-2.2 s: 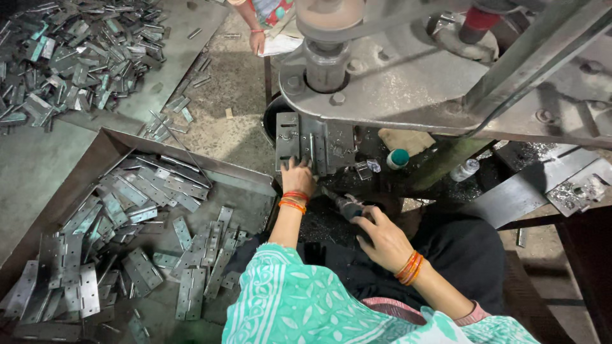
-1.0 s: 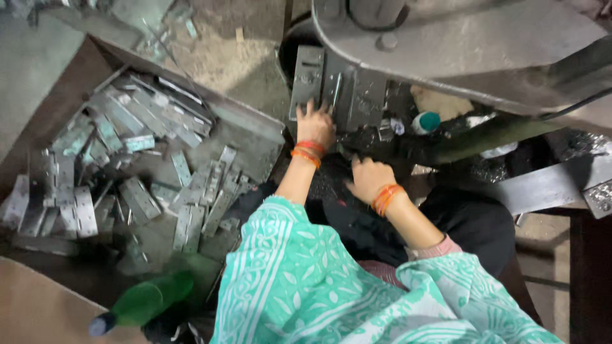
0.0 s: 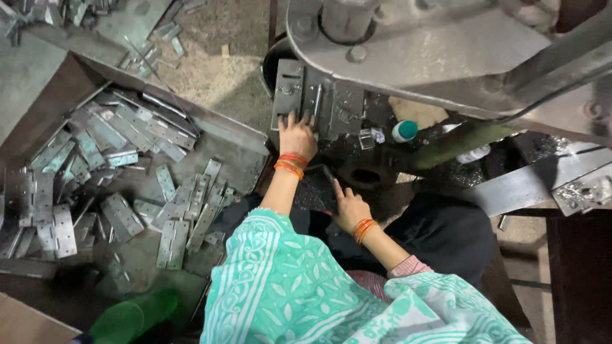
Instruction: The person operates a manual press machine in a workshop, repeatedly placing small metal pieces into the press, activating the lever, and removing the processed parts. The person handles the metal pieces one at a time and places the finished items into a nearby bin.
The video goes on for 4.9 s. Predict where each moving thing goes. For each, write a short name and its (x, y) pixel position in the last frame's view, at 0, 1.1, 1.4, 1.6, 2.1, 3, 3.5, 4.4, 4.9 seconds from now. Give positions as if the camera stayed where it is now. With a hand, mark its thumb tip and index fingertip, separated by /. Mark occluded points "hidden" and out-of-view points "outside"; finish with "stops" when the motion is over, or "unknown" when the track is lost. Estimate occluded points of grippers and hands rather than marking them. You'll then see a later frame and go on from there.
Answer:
dark metal press lever: (331, 181) (336, 172) (338, 191) (336, 178) (337, 188) (338, 190) (330, 171) stops
steel butt hinge: (317, 103) (321, 92) (321, 90) (322, 89) (324, 83) (323, 78) hidden hidden hidden
left hand: (316, 135)/(312, 117) (324, 120)/(318, 105) (322, 119)/(317, 109) (322, 117)/(320, 100) (326, 110)/(322, 97) (326, 105)/(320, 89) (218, 148)/(203, 137) (218, 201)/(205, 188) (204, 215)/(191, 194)
right hand: (332, 214)/(337, 178) (340, 199)/(346, 170) (338, 218)/(339, 182) (342, 209)/(341, 172) (339, 218)/(335, 195) (334, 220)/(335, 195) (332, 200)/(333, 179) (325, 202)/(327, 187) (326, 202)/(326, 185)

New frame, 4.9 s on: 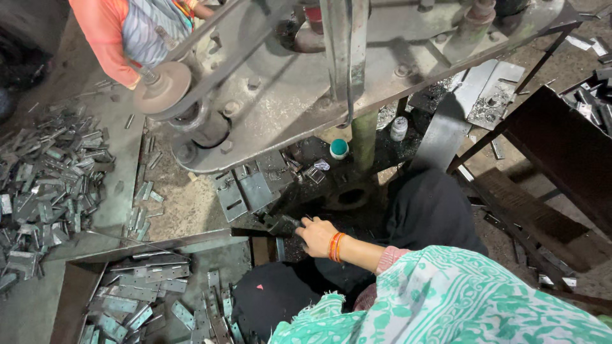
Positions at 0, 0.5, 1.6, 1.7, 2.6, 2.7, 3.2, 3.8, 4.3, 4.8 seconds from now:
dark metal press lever: (292, 224) (294, 222) (300, 221) (304, 220) (317, 231) (319, 230) (311, 224) (304, 218) (312, 223) (318, 231)
steel butt hinge: hidden (190, 329) (252, 171) (252, 169) (249, 169) (250, 167) (248, 161) (247, 163) (249, 161) (246, 155)
left hand: (227, 320)/(208, 310) (189, 326)/(161, 321) (275, 207)/(262, 190) (271, 204)/(262, 190) (264, 183)/(251, 173) (265, 187)/(260, 185) (261, 175)/(254, 170) (264, 180)/(256, 174) (270, 183)/(256, 173) (261, 173)/(248, 164)
right hand: (307, 247)/(299, 233) (309, 247)/(301, 232) (315, 245)/(308, 227) (319, 245)/(312, 228) (326, 249)/(317, 239) (332, 251)/(323, 241) (327, 244)/(315, 231) (316, 235)/(312, 219) (327, 243)/(320, 231) (328, 249)/(320, 238)

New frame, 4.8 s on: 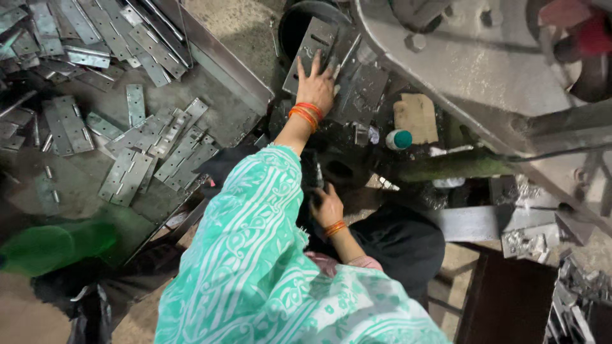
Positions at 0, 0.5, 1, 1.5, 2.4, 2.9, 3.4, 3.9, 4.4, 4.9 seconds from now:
dark metal press lever: (318, 178) (322, 161) (319, 154) (318, 155) (321, 158) (318, 163) (319, 159) (319, 166) (315, 174) (316, 176)
steel butt hinge: (349, 54) (338, 64) (326, 97) (327, 97) (335, 97) (329, 85) (330, 79) (334, 73) (337, 71) (341, 65)
left hand: (340, 85)/(338, 64) (333, 87)/(329, 78) (315, 130)/(313, 115) (315, 120)/(312, 113) (315, 107)/(312, 82) (318, 121)/(322, 97) (321, 109)/(319, 93) (325, 100)/(322, 92) (330, 104)/(326, 91) (336, 91)/(328, 75)
right hand: (310, 198)/(314, 184) (314, 188)/(319, 172) (310, 182)/(315, 168) (307, 184)/(313, 168) (329, 134)/(330, 112) (312, 194)/(320, 171) (314, 187)/(321, 169) (312, 193)/(315, 178) (306, 203)/(309, 188) (310, 199)/(312, 178)

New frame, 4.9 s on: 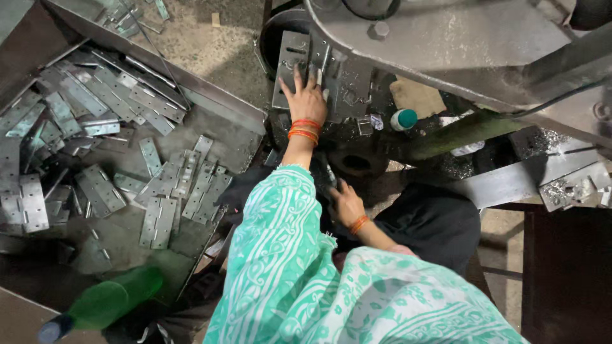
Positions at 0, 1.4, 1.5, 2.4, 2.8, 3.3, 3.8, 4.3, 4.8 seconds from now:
dark metal press lever: (330, 176) (333, 151) (334, 151) (336, 160) (333, 161) (336, 166) (337, 168) (339, 157) (338, 162)
left hand: (328, 90)/(316, 76) (176, 168)/(158, 152) (195, 171)/(173, 163) (333, 121)/(339, 111) (324, 113)/(341, 88) (331, 108)/(322, 90) (332, 92)/(324, 84) (327, 98)/(322, 94) (329, 98)/(323, 95)
right hand: (330, 199)/(327, 179) (339, 164)/(342, 150) (339, 165)/(342, 152) (334, 172)/(337, 158) (334, 179)/(336, 163) (335, 190)/(336, 172) (337, 191)/(336, 178) (339, 182)/(342, 164) (339, 174)/(341, 160)

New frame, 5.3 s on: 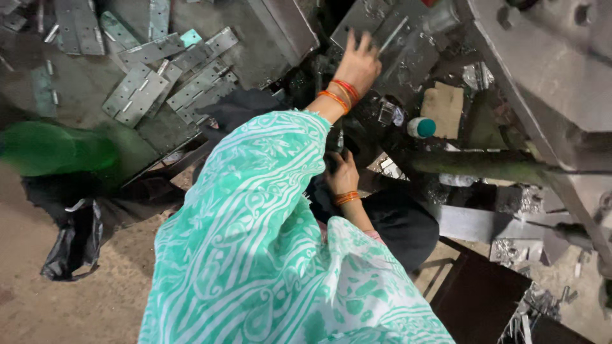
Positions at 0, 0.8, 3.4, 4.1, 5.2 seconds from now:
dark metal press lever: (338, 143) (339, 145) (343, 118) (346, 124) (343, 137)
steel butt hinge: (392, 36) (396, 35) hidden (390, 29) (400, 14)
left hand: (375, 68)/(372, 63) (378, 63)/(383, 47) outside (370, 70)/(376, 49) (380, 50)/(386, 36)
right hand: (322, 163)/(327, 152) (321, 166)/(327, 153) (335, 152)/(341, 132) (328, 153)/(338, 132) (322, 156)/(332, 138)

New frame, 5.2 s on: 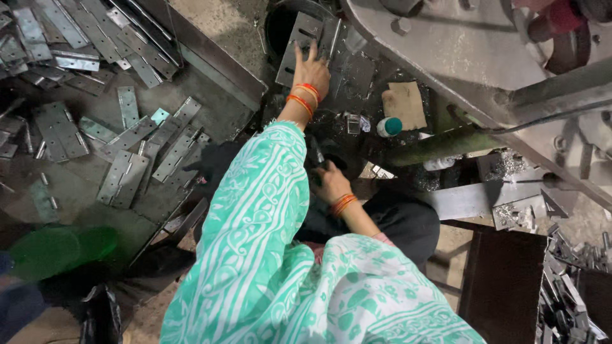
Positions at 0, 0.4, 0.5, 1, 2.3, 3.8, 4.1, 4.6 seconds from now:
steel butt hinge: (333, 40) (324, 81) (327, 80) (328, 78) (338, 95) (327, 73) stops
left hand: (326, 75)/(327, 61) (316, 110)/(313, 103) (316, 107)/(313, 100) (321, 97)/(320, 88) (317, 91)/(317, 80) (323, 106)/(324, 80) (324, 105)/(325, 79) (322, 98)/(321, 84)
right hand: (305, 180)/(310, 161) (312, 171)/(319, 154) (312, 168)/(319, 150) (312, 165)/(318, 149) (346, 124)/(350, 110) (316, 177)/(322, 160) (316, 170)/(323, 153) (311, 178)/(315, 161)

